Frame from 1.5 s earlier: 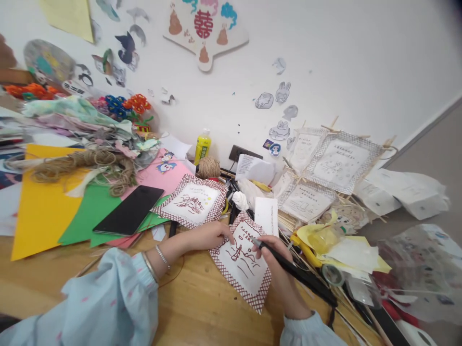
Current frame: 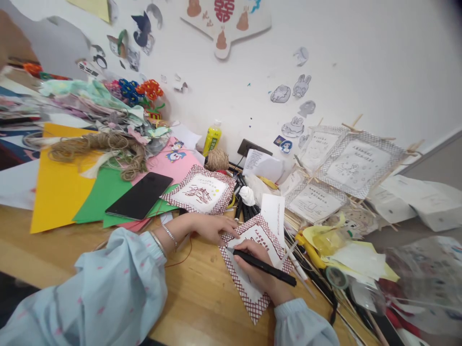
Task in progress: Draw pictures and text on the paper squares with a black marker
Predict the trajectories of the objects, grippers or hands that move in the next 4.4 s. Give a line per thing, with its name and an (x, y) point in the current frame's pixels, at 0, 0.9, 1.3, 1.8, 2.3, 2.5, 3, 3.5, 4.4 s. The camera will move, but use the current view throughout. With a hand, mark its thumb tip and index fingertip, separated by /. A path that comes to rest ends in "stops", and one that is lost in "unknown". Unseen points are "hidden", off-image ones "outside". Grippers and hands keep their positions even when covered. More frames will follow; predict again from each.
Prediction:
black marker: (264, 267) (266, 275) (271, 272) (269, 276) (274, 268) (271, 269) (274, 267) (273, 268) (276, 267)
right hand: (237, 256)/(234, 254) (238, 262)/(236, 260) (242, 260)/(240, 259) (242, 264)/(240, 261) (245, 261)/(243, 259) (243, 262)/(240, 259) (244, 262)/(242, 260) stops

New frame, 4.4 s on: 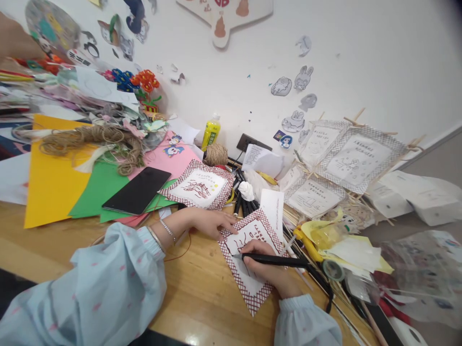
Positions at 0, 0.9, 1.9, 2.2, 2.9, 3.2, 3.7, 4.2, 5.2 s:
black marker: (274, 260) (275, 260) (277, 264) (281, 262) (280, 270) (281, 270) (282, 268) (283, 266) (275, 278)
left hand: (221, 242)/(240, 236) (221, 242)/(238, 236) (225, 252)/(242, 233) (225, 252)/(243, 234) (221, 252)/(242, 233) (223, 252)/(244, 233) (222, 251)/(244, 233) (222, 252)/(244, 233) (227, 254)/(247, 223)
right hand: (244, 258)/(244, 256) (246, 257)/(245, 254) (244, 262)/(246, 261) (249, 260)/(248, 260) (248, 267)/(247, 265) (249, 268)/(249, 266) (249, 267)/(249, 268) (251, 268)/(253, 271) (242, 269)/(241, 265)

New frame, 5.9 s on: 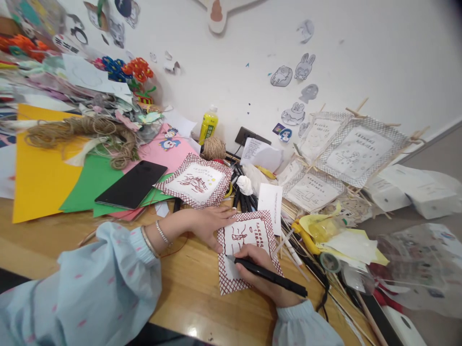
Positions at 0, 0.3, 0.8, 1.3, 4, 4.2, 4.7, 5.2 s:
black marker: (270, 276) (271, 276) (273, 276) (273, 273) hidden (286, 240) (269, 248) (300, 247)
paper square with crosshatched border and drawing: (247, 250) (247, 250) (247, 250) (247, 250) (247, 219) (245, 204) (242, 220) (239, 216)
left hand: (221, 255)/(239, 218) (221, 255)/(239, 217) (221, 254)/(240, 217) (220, 255)/(241, 218) (232, 202)/(228, 202) (231, 193)/(224, 191) (232, 224)/(237, 230) (240, 254)/(242, 263)

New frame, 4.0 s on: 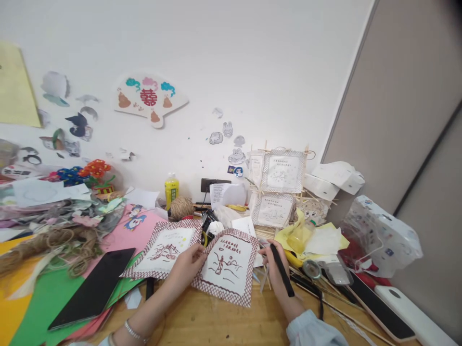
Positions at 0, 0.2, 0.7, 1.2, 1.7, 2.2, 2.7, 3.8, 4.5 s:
black marker: hidden (270, 269) (259, 286) (277, 270) (266, 268) stops
paper square with crosshatched border and drawing: (227, 265) (222, 250) (222, 270) stops
left hand: (208, 254)/(206, 256) (204, 247)/(200, 247) (213, 279)/(220, 282) (230, 309)/(235, 318) (219, 298)/(234, 312) (221, 298)/(229, 315) (218, 299)/(225, 316) stops

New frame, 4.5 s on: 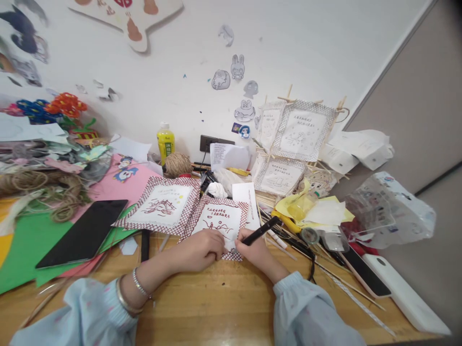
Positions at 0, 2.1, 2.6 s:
black marker: (260, 232) (276, 243) (276, 235)
paper square with crosshatched border and drawing: (218, 226) (216, 237) (210, 256)
left hand: (213, 254)/(218, 266) (218, 256)/(230, 268) (220, 267)/(230, 259)
right hand: (237, 242)/(242, 246) (253, 220)/(254, 218) (250, 222)/(249, 220)

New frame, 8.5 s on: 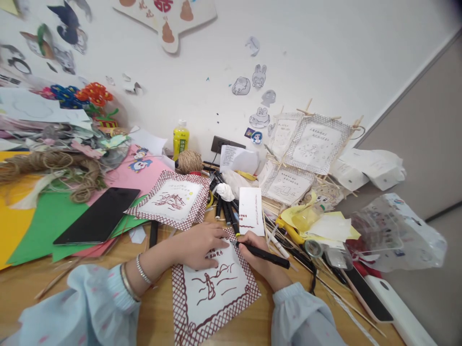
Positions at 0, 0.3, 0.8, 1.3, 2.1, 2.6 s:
black marker: (264, 255) (266, 253) (268, 255) (271, 250) (272, 247) (279, 246)
right hand: (241, 245)/(240, 247) (242, 245)/(241, 249) (244, 246)/(245, 251) (246, 246)/(248, 253) (249, 248)/(251, 254) (251, 241)/(254, 246)

